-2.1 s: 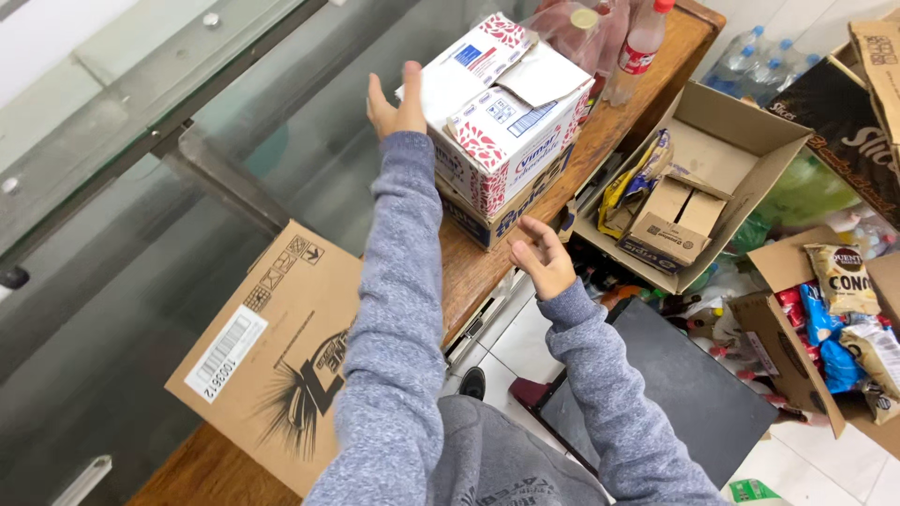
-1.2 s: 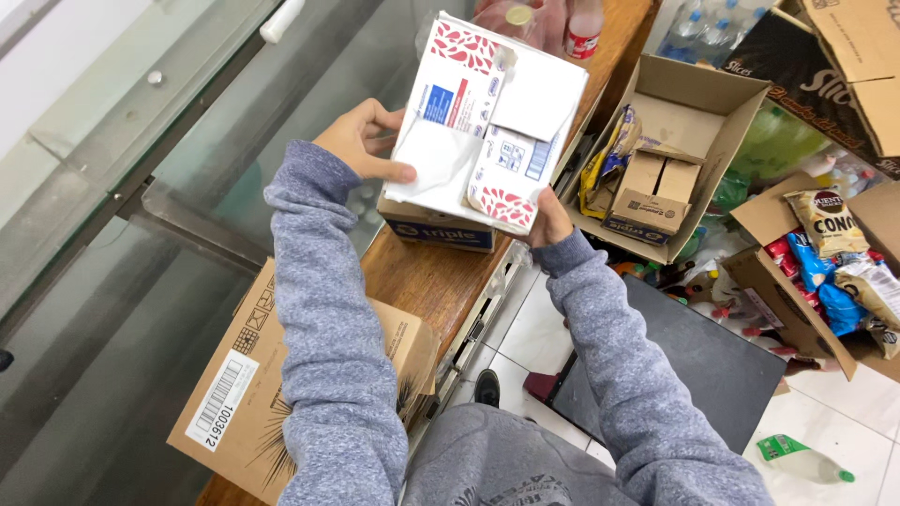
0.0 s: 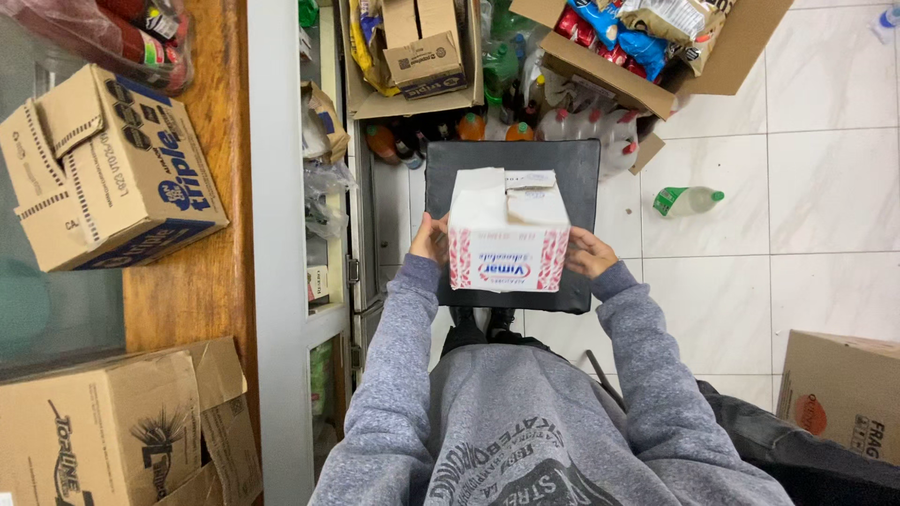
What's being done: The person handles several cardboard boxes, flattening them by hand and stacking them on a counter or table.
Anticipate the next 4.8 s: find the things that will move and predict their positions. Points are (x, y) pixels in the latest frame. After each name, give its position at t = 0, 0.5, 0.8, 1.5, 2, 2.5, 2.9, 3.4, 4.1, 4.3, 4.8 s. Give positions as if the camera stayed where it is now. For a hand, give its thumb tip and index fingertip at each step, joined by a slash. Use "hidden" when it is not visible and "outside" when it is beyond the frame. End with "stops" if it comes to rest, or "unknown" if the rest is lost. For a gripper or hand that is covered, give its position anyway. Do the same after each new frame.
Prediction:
white and red Vimar cardboard box: (508, 232) (511, 243) (513, 243) (500, 244) (510, 247) (513, 229) (508, 232) (504, 233) (519, 233) (504, 194) (456, 207)
left hand: (430, 205)/(454, 221) (493, 257)/(467, 226) (510, 275)/(471, 232) (499, 252)/(450, 220) (432, 221)/(449, 227) (420, 207)/(456, 216) (496, 250)/(458, 208) (520, 242)/(454, 207) (451, 234)/(454, 218) (469, 256)/(479, 240) (449, 316)/(457, 302)
right hand: (567, 255)/(563, 224) (498, 276)/(555, 229) (507, 267)/(555, 226) (517, 268)/(548, 221) (596, 233)/(556, 237) (603, 217)/(568, 226) (503, 259)/(568, 212) (520, 256)/(559, 217) (570, 219)/(564, 214) (544, 202)/(535, 190) (530, 201)/(492, 199)

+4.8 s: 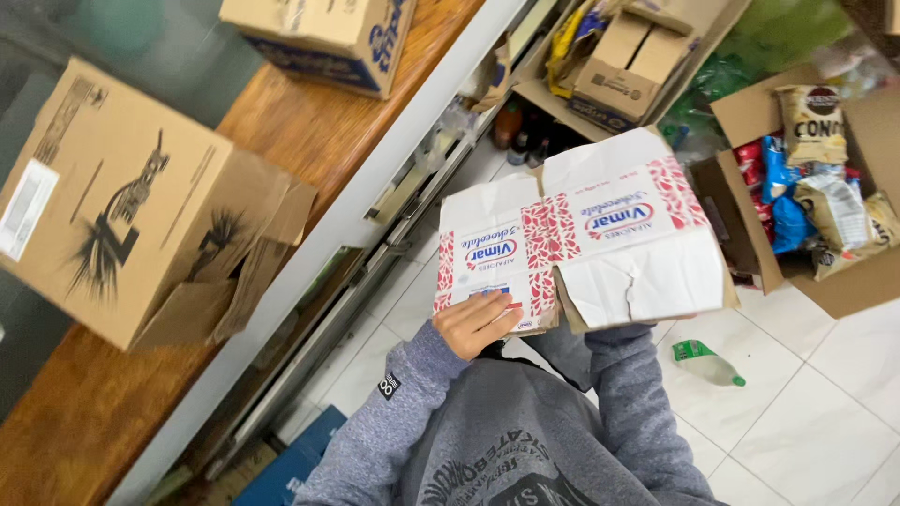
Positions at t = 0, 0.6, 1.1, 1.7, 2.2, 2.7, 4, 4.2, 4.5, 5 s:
white and red Vimar cardboard box: (579, 236) (481, 259) (222, 354) outside outside hidden hidden hidden hidden hidden
brown and blue Triple cardboard box: (326, 35) (326, 35) (326, 35) (326, 35) (326, 35) (326, 35) outside outside outside outside
left hand: (510, 322)/(524, 316) (418, 434)/(417, 431) outside outside outside (293, 431)/(278, 404) (306, 45)/(271, 50) (276, 45)/(268, 55) (282, 39)/(293, 50) (341, 39)/(293, 51)
right hand: (628, 276)/(594, 248) (629, 240)/(600, 212) (421, 333)/(377, 276) outside outside (297, 391)/(296, 388) (454, 88)/(448, 85) (421, 68)/(430, 50) (424, 65)/(432, 46) (424, 20)/outside

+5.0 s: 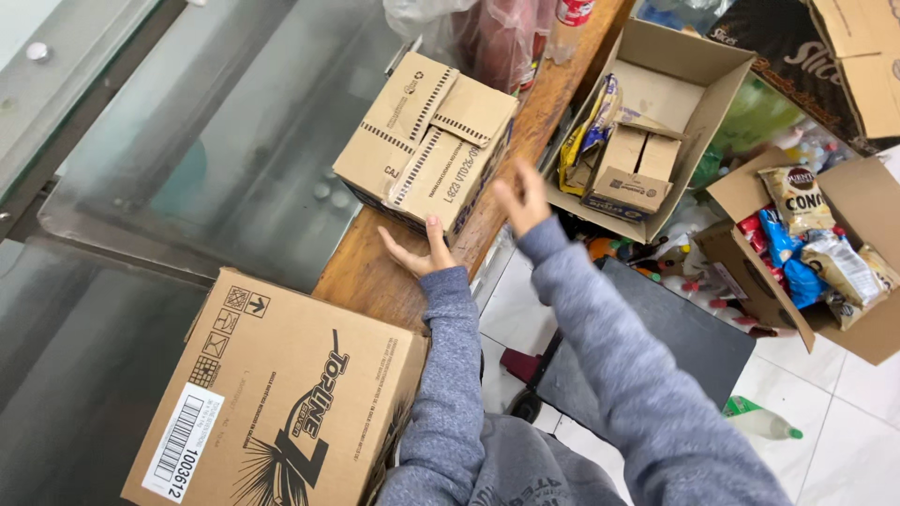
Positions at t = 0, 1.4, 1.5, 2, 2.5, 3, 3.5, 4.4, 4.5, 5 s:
brown and blue Triple cardboard box: (426, 145) (693, 376) (714, 374) (684, 390) (684, 384) (684, 388) (713, 366) (726, 380) (723, 377) (705, 396)
left hand: (435, 214)/(379, 224) (600, 381)/(599, 350) (594, 364)/(608, 333) (619, 381)/(590, 335) (653, 374)/(603, 323) (593, 322)/(583, 321) (569, 291)/(593, 314) (692, 374)/(630, 312) (683, 366)/(624, 308) (624, 357)/(613, 357)
right hand: (493, 181)/(515, 152) (694, 425)/(708, 398) (698, 440)/(716, 404) (650, 407)/(688, 401) (634, 411)/(687, 392) (718, 432)/(696, 398) (779, 402)/(720, 374) (669, 401)/(744, 387) (678, 407)/(742, 385) (731, 403)/(721, 390)

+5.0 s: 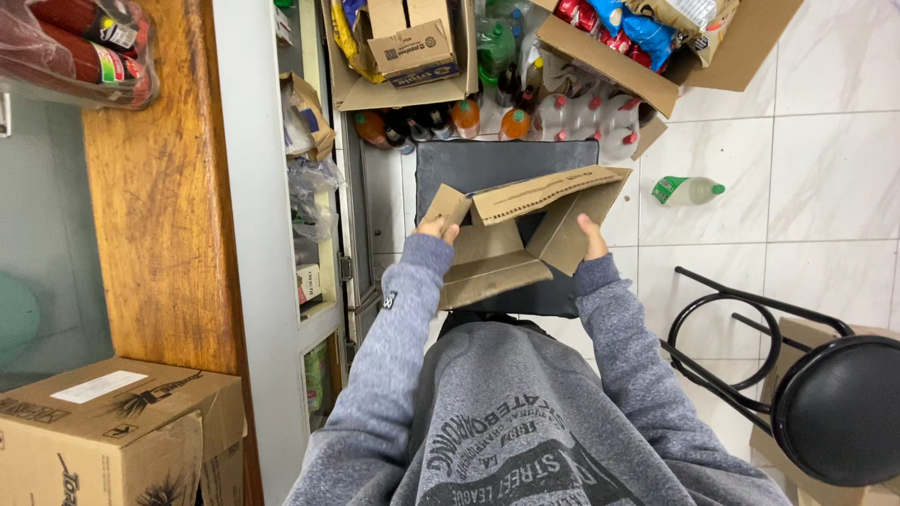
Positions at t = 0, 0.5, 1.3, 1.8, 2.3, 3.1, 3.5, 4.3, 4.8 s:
brown and blue Triple cardboard box: (517, 236) (538, 213) (453, 203) (382, 315) outside outside outside outside hidden
large brown Topline cardboard box: (120, 433) (120, 433) (120, 433) (120, 433) (120, 433) (120, 433) (120, 433) (120, 433) (109, 381)
left hand: (460, 229)/(456, 232) (481, 269)/(489, 246) (402, 268)/(390, 258) (333, 456)/(322, 442) outside outside outside outside (144, 505)/(146, 475)
right hand: (577, 215)/(576, 203) (557, 210)/(552, 208) (646, 188)/(578, 173) (489, 229)/(475, 222) (352, 397)/(326, 392) outside outside (233, 313)/(220, 286) (233, 264)/(236, 250)

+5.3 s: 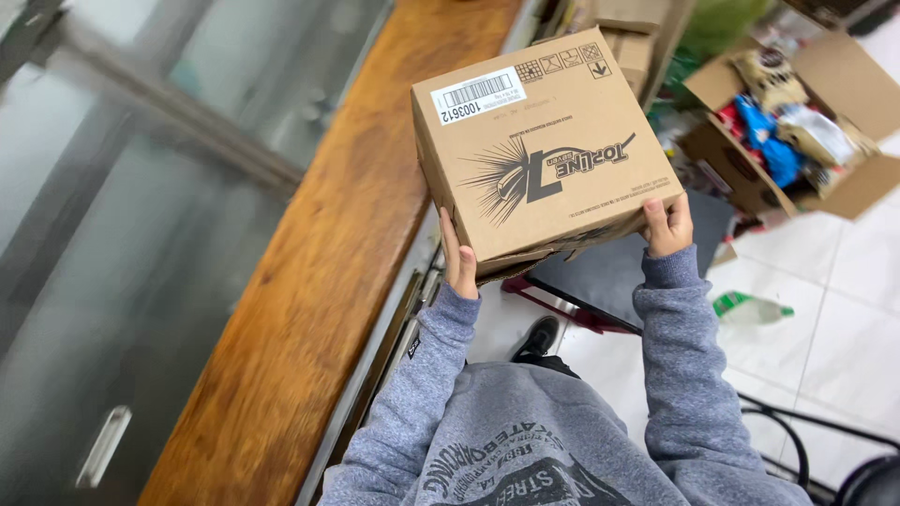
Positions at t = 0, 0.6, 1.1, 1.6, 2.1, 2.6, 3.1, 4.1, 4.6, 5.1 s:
large brown Topline cardboard box: (546, 155) (694, 252) (683, 257) (676, 257) (680, 262) (715, 201) (743, 198) (718, 210) (781, 221) (732, 196)
left hand: (466, 246)/(441, 209) (634, 263)/(601, 220) (659, 248)/(607, 202) (628, 228)/(604, 211) (600, 194)/(597, 208) (593, 149)/(607, 162) (700, 198)/(625, 151) (649, 163)/(641, 160) (716, 252)/(727, 251) (693, 282)/(679, 220)
right hand: (650, 192)/(657, 182) (702, 271)/(755, 247) (666, 282)/(731, 274) (708, 302)/(724, 285) (759, 317)/(714, 304) (800, 255)/(775, 245) (704, 241)/(806, 228) (765, 261)/(764, 255) (731, 241)/(710, 242) (674, 246)/(674, 242)

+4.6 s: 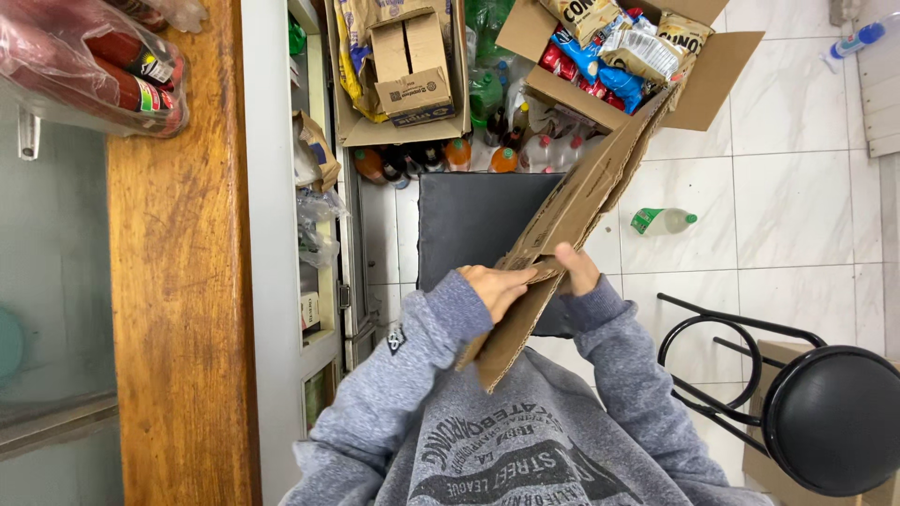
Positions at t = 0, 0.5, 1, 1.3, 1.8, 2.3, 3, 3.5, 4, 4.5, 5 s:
large brown Topline cardboard box: (570, 232) (526, 212) (456, 216) (403, 235) (316, 395) outside outside outside outside outside (422, 322)
left hand: (523, 289)/(539, 275) (517, 322)/(492, 249) (415, 278)/(406, 259) (368, 366)/(346, 343) outside outside outside outside outside outside (530, 467)/(461, 408)
right hand: (557, 237)/(550, 229) (514, 254)/(522, 238) (523, 247)/(519, 236) (514, 243)/(520, 235) (426, 319)/(402, 309) (350, 453)/(329, 455) outside outside outside (397, 494)/outside (514, 328)/(483, 317)

